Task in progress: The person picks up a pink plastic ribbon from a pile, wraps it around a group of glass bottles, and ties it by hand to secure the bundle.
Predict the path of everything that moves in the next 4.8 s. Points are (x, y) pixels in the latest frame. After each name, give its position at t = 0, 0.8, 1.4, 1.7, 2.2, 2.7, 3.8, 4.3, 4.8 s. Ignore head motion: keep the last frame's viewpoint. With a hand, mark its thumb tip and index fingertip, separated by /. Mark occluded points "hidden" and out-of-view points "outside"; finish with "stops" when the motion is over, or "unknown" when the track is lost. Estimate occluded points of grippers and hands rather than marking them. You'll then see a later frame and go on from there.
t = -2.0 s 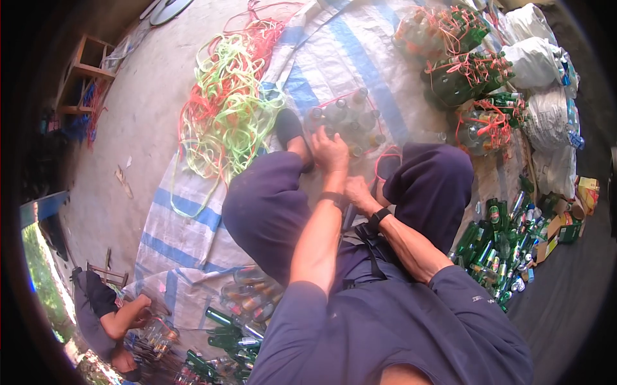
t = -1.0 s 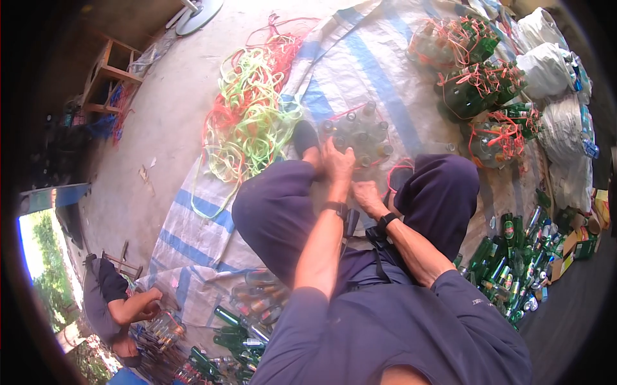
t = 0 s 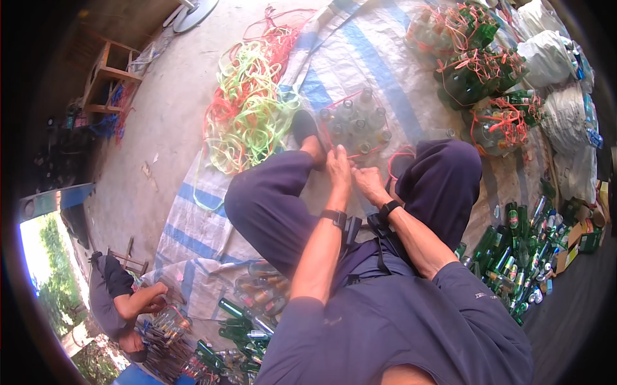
pink plastic ribbon: (355, 159) (355, 158) (356, 155) (353, 156) (353, 158) (354, 158) (329, 137) stops
right hand: (354, 166)/(358, 175) (353, 178)/(356, 182) (367, 161)/(377, 150) (361, 150)/(364, 146) (365, 151)/(364, 151) (365, 154)/(367, 155) (347, 103)/(350, 102) (347, 101)/(350, 100) (343, 96)/(348, 94)

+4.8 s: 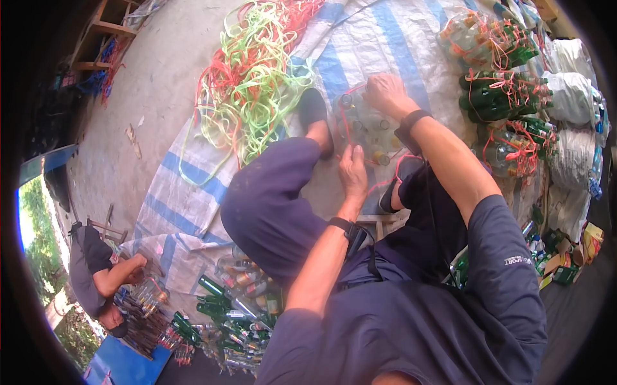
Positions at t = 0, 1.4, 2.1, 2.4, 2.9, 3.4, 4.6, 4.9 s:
pink plastic ribbon: (348, 133) (350, 134) (353, 137) (374, 164) stops
clear glass bottle: hidden hidden hidden hidden (465, 152) (471, 129) (405, 141) (398, 139)
right hand: (372, 90)/(378, 88) (379, 111)/(383, 112) (405, 102)/(412, 91) (467, 120)/(478, 116) (474, 153)/(470, 149) (498, 126)/(506, 129) (407, 141)/(421, 138) (402, 139)/(413, 131)

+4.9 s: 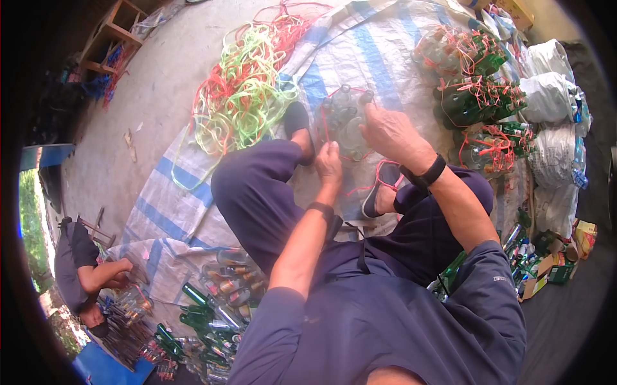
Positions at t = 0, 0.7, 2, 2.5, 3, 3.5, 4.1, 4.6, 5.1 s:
pink plastic ribbon: (346, 160) (348, 161) (341, 154) (352, 166) (347, 172) (381, 165) (424, 167) (391, 180) (370, 169)
clear glass bottle: (362, 123) (348, 122) hidden hidden hidden hidden hidden hidden hidden
right hand: (365, 122)/(374, 116) (349, 132)/(355, 121) (343, 140)/(350, 114) (360, 153)/(365, 144) (333, 199)/(332, 189) (449, 142)/(448, 142) (556, 146)/(555, 145) (478, 149)/(477, 131) (348, 169)/(344, 162)

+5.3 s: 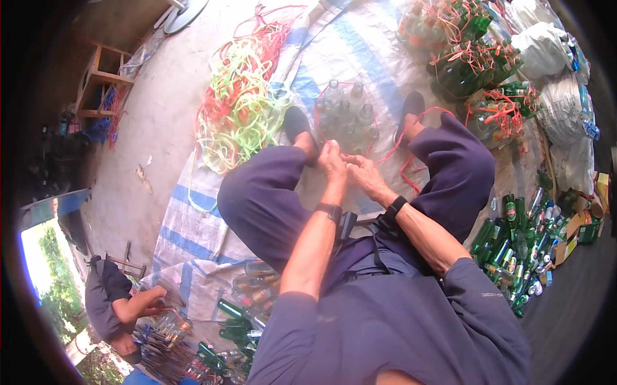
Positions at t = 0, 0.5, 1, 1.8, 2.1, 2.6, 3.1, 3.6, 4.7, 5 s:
pink plastic ribbon: (374, 161) (375, 164) (375, 165) (374, 166) (375, 167) (379, 160) (359, 154) (359, 143) (355, 148) (360, 148)
left hand: (332, 137)/(339, 140) (333, 139)/(341, 145) (336, 143)/(329, 144) (336, 120)/(329, 113) (335, 120)/(333, 115) (334, 119)/(332, 114) (334, 121)/(331, 112) (333, 122)/(329, 111) (332, 143)/(323, 144) (346, 141)/(347, 147)
right hand: (348, 166)/(342, 157) (352, 163)/(347, 172) (347, 163)/(352, 173) (344, 167)/(346, 176) (346, 169)/(350, 178) (353, 163)/(358, 171) (361, 152)/(368, 157) (366, 140)/(372, 143) (369, 144)/(372, 149) (369, 143)/(371, 148)

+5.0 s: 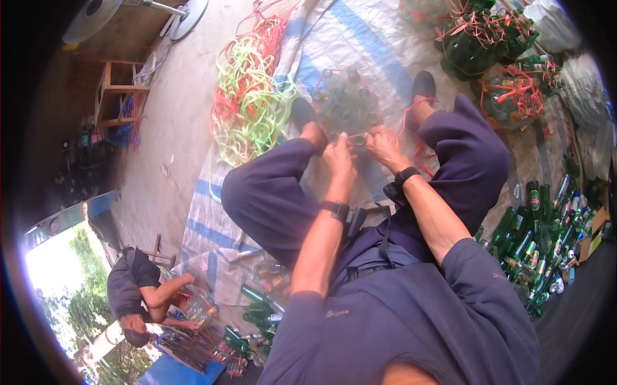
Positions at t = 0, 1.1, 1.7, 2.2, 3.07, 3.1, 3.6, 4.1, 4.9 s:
pink plastic ribbon: (358, 137) (356, 137) (355, 137) (363, 135) (365, 136) (365, 136) (372, 133) (375, 125) (375, 125)
left hand: (342, 132)/(345, 137) (341, 134)/(342, 136) (340, 134)/(341, 135) (348, 131)/(344, 131) (358, 131)/(358, 129) (358, 131)/(358, 129) (358, 131)/(361, 130) (368, 129)/(368, 126) (364, 129)/(364, 123)

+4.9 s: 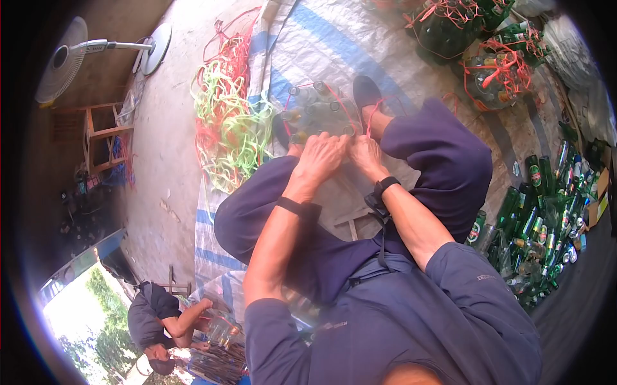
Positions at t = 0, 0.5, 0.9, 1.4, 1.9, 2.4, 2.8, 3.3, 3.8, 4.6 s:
pink plastic ribbon: (353, 138) (333, 148) (336, 147) (341, 150) (343, 149) (351, 150) (355, 150) (359, 155) (346, 157) (336, 149)
left hand: (341, 147)/(340, 140) (316, 140)/(312, 139) (306, 122)/(308, 121) (308, 128)/(311, 121) (314, 133)/(312, 118) (349, 151)/(319, 123) (346, 149)/(322, 125) (342, 156)/(328, 134) (369, 168)/(371, 164) (366, 178)/(370, 173)
right hand: (345, 137)/(354, 145) (344, 141)/(350, 147) (351, 141)/(355, 149) (356, 150)/(362, 167) (361, 150)/(362, 163) (365, 146)/(368, 156) (371, 150)/(374, 155) (372, 155)/(376, 164) (375, 153)/(383, 157) (350, 145)/(352, 144)

